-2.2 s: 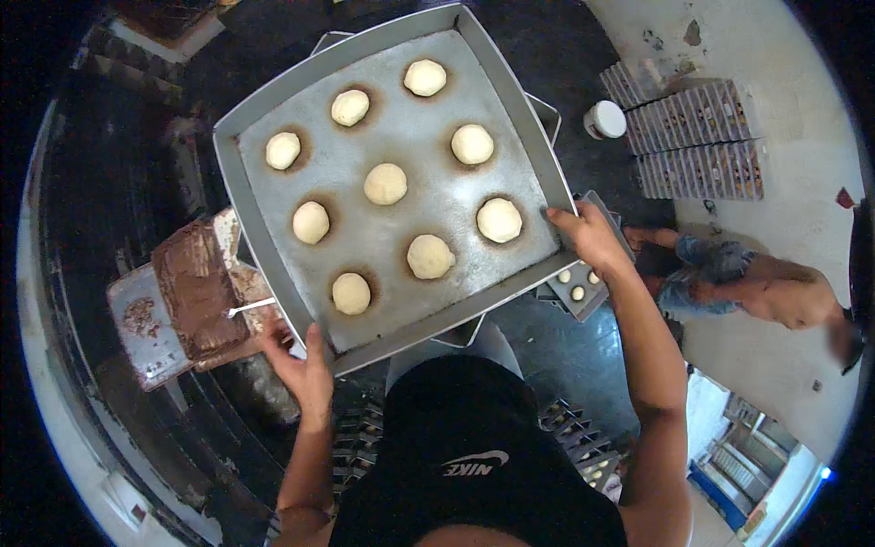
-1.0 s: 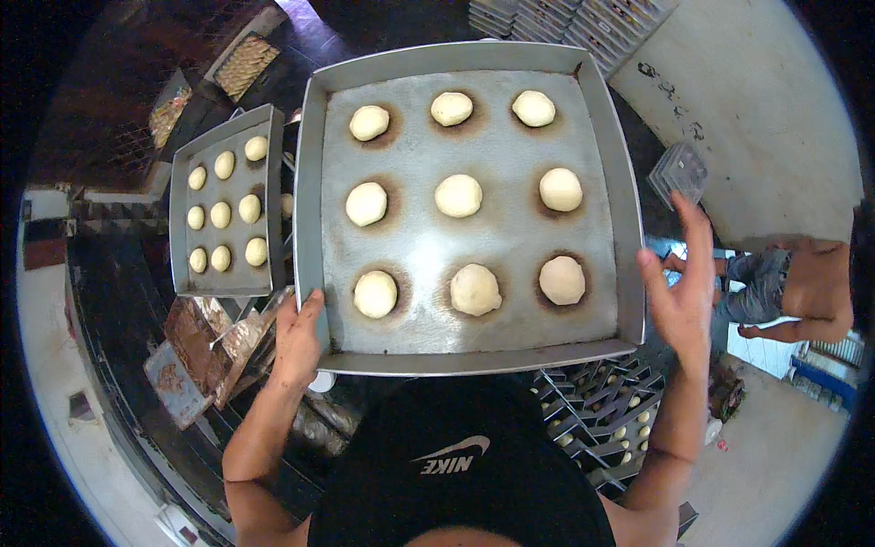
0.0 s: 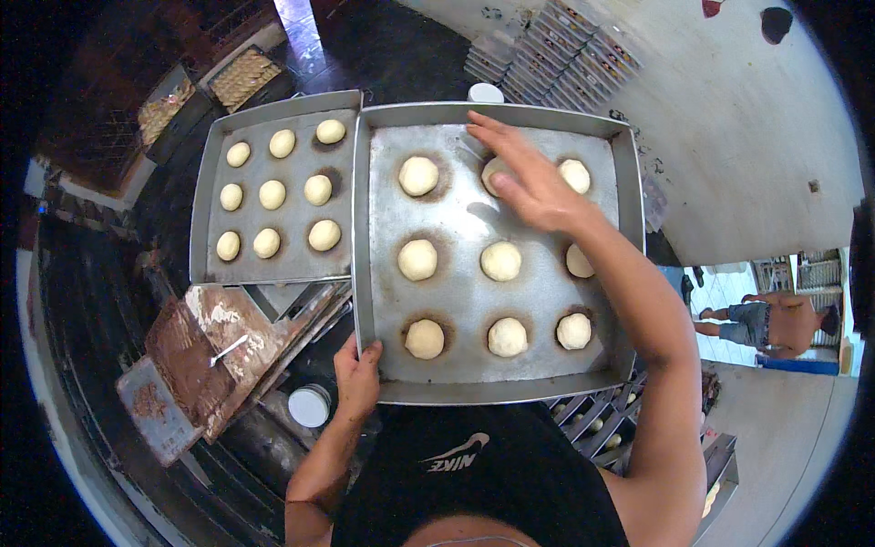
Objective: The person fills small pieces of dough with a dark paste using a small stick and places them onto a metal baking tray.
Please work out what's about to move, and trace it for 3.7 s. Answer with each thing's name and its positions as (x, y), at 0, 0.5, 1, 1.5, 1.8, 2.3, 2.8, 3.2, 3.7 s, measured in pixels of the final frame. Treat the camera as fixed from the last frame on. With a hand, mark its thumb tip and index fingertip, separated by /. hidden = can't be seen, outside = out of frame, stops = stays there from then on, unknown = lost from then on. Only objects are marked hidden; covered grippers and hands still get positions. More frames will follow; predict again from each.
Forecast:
square metal baking tray with dough balls: (498, 257) (534, 270) (556, 243) (534, 224) (522, 197) (513, 205) stops
left hand: (378, 343)/(382, 329) (409, 336)/(414, 323) (466, 290)/(459, 272) (455, 320)/(448, 321) (475, 312)/(466, 311) (505, 282)/(495, 283) (503, 274)/(489, 269) (489, 255)/(505, 269) (475, 302)/(469, 307)
right hand: (488, 182)/(478, 134) (462, 173)/(463, 136) (618, 300)/(615, 309) (569, 274)/(559, 291) (533, 252)/(530, 262) (547, 253)/(550, 254) (547, 255)/(555, 257) (492, 296)/(499, 275) (504, 268)/(519, 272)

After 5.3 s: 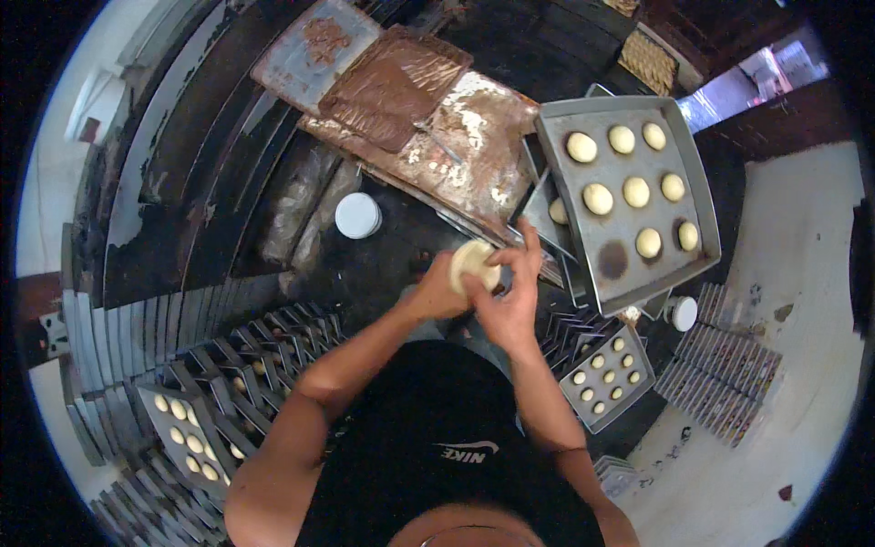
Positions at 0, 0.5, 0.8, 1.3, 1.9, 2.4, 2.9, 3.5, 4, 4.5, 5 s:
small metal spoon: (440, 142) (434, 144) (413, 108) (360, 121) (439, 141) (444, 145) stops
pale dough ball: (473, 265) (356, 194) (332, 174) (324, 171) (335, 139) (428, 153) (534, 268) (376, 308) (439, 463) (531, 482) (591, 335)
left hand: (496, 283)/(495, 254) (359, 186)/(357, 165) (333, 164)/(333, 143) (334, 158)/(324, 142) (346, 133)/(339, 111) (446, 154)/(455, 121) (551, 296)/(609, 261) (343, 333)/(393, 340) (416, 467)/(466, 459) (537, 499)/(609, 448) (573, 282)/(580, 254)
right hand: (498, 255)/(504, 249) (449, 165)/(459, 151) (439, 131)/(434, 123) (384, 136)/(382, 133) (452, 152)/(453, 149) (415, 167)/(424, 145) (528, 275)/(553, 273) (357, 321)/(417, 274) (443, 499)/(472, 488) (554, 504)/(560, 488) (609, 321)/(609, 313)

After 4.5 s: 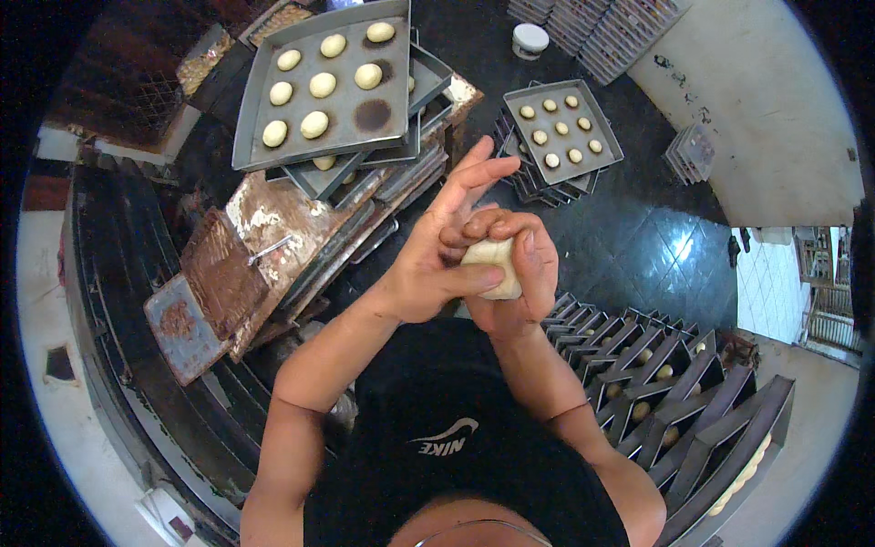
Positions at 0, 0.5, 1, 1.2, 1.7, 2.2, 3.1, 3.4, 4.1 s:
small metal spoon: (272, 248) (272, 248) (272, 248) (272, 248) (272, 248) (272, 248) (259, 264) (243, 262) (212, 333)
pale dough ball: (492, 268) (414, 156) (367, 118) stops
pale dough ball: (314, 124) (314, 124) (314, 124) (314, 124) (314, 124) (299, 194) (264, 359) (254, 355) (222, 344)
left hand: (493, 271)/(484, 153) (347, 173)/(338, 160) (314, 155)/(310, 138) (310, 142)/(308, 126) (276, 165)/(278, 156) (274, 181)/(282, 190) (266, 351)/(252, 347) (254, 350)/(242, 345) (216, 333)/(208, 331)
right hand: (529, 244)/(494, 233) (399, 136)/(399, 134) (324, 93)/(339, 49) (329, 121)/(341, 79) (336, 133)/(340, 107) (286, 176)/(294, 185) (269, 256)/(263, 257) (252, 264)/(257, 259) (215, 321)/(208, 322)

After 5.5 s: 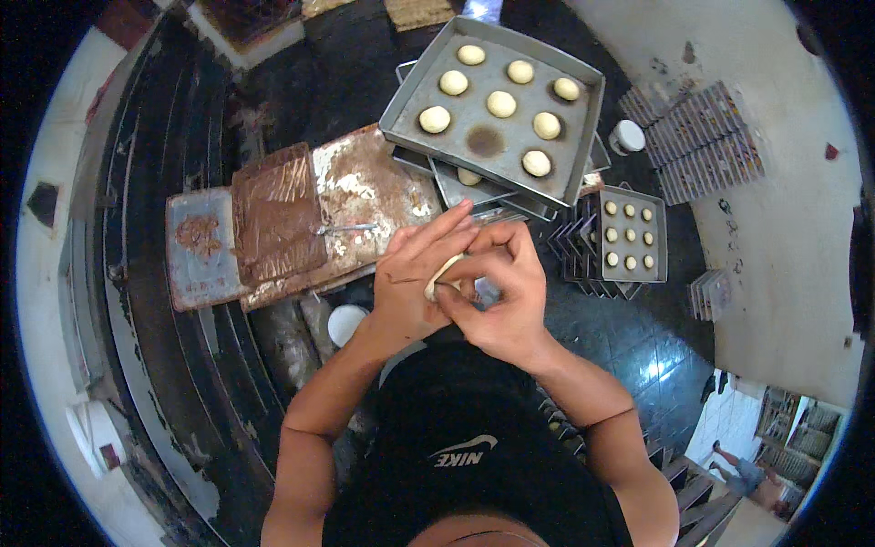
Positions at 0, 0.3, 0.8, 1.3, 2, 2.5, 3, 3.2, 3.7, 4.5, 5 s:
small metal spoon: (347, 228) (347, 228) (347, 228) (347, 228) (347, 228) (347, 228) (347, 228) (347, 228) (348, 229) (303, 263) (303, 255)
pale dough ball: (446, 278) (394, 350) (409, 424) (640, 357) (539, 190) (510, 162) (485, 140) stops
pale dough ball: (433, 119) (433, 119) (433, 119) (433, 119) (433, 119) (433, 119) (452, 199) (454, 253) (358, 298) (275, 318) (253, 290)
left hand: (467, 285)/(477, 228) (426, 348)/(423, 316) (438, 450)/(450, 396) (620, 380)/(637, 368) (457, 185)/(459, 179) (398, 184)/(398, 177) (422, 174)/(428, 183) (453, 236)/(435, 227) (365, 295)/(347, 275) (282, 309)/(267, 300) (261, 280)/(243, 271)
right hand: (442, 293)/(449, 278) (392, 369)/(400, 362) (441, 418)/(403, 358) (659, 340)/(647, 325) (530, 175)/(522, 174) (458, 154)/(462, 123) (451, 192)/(448, 184) (462, 207)/(456, 229) (361, 234)/(362, 216) (318, 255)/(312, 255) (314, 240)/(308, 239)

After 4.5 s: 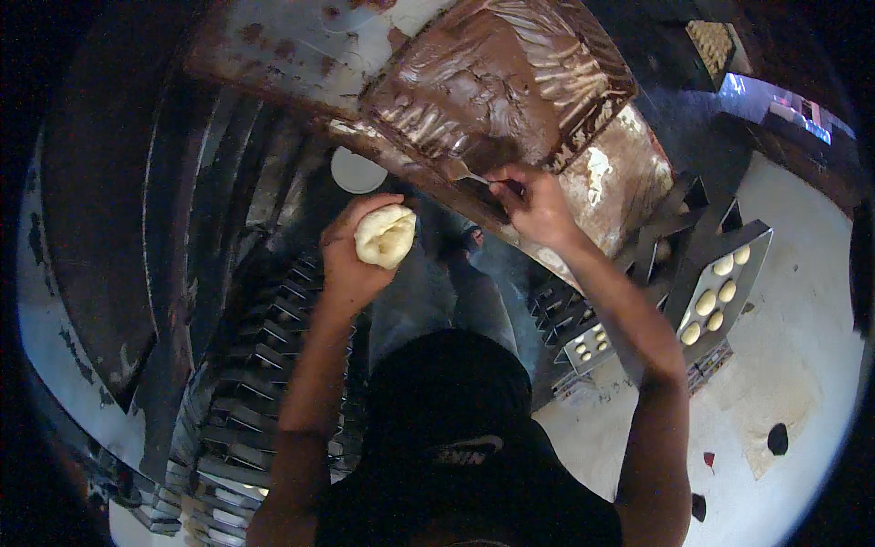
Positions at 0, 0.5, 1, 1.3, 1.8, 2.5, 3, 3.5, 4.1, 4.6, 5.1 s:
small metal spoon: (474, 176) (519, 218) (558, 200) stops
pale dough ball: (384, 235) (428, 221) (580, 339) (634, 422) (612, 492) (556, 533) (617, 501) (642, 455) (680, 366) (700, 276) (700, 276)
pale dough ball: (723, 264) (723, 264) (723, 264) (723, 264) (723, 264) (723, 264) (723, 264) (723, 264) (723, 264) (723, 264) (654, 365)
left hand: (410, 236)/(399, 203) (470, 239)/(454, 186) (593, 351)/(617, 328) (628, 419)/(662, 407) (608, 489)/(642, 489) outside/(583, 542) (604, 507)/(612, 507) (652, 462)/(670, 428) (672, 278)/(670, 263) (680, 268)/(680, 250) (680, 367)/(669, 362)
right hand: (505, 197)/(495, 184) (548, 221)/(550, 219) (609, 356)/(616, 338) (629, 436)/(647, 434) (609, 507)/(620, 507) (571, 538)/(589, 514) (626, 506)/(634, 500) (655, 456)/(656, 451) (698, 260)/(711, 242) (723, 267)/(721, 258) (680, 384)/(670, 372)

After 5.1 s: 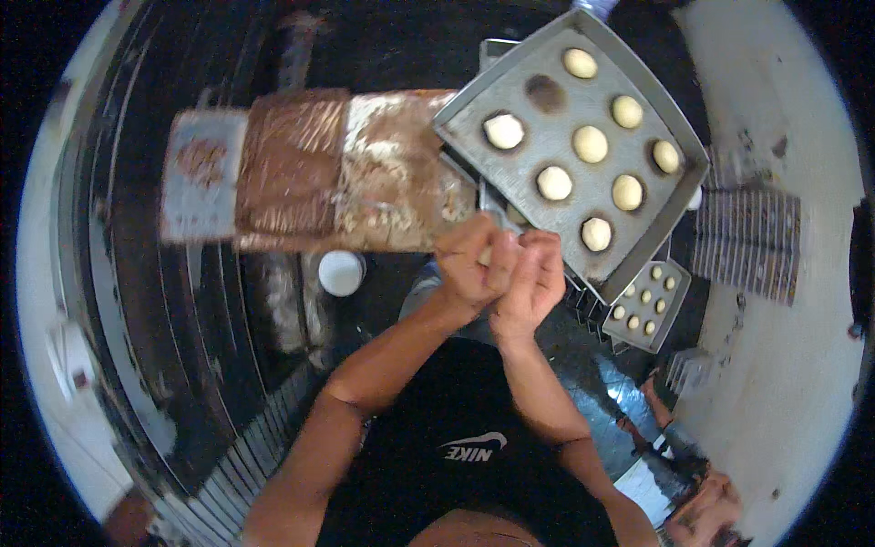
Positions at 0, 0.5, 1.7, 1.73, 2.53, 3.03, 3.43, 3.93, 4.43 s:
small metal spoon: (369, 197) (369, 197) (246, 240) (237, 242) (363, 204) stops
pale dough ball: (492, 253) (383, 301) (252, 268) (251, 264) (330, 255) (473, 355) (415, 435) (413, 491) (609, 465)
left hand: (497, 225)/(488, 233) (397, 312)/(379, 283) (255, 263)/(242, 247) (252, 260)/(240, 243) (347, 256)/(332, 226) (516, 368)/(527, 312) (426, 459)/(431, 448) outside/(438, 519) (593, 503)/(604, 498)
right hand: (517, 243)/(507, 242) (404, 249)/(412, 238) (254, 236)/(249, 234) (245, 238)/(239, 236) (339, 277)/(330, 259) (493, 391)/(522, 386) (414, 496)/(438, 490) (430, 530)/(400, 490) (645, 488)/(644, 477)

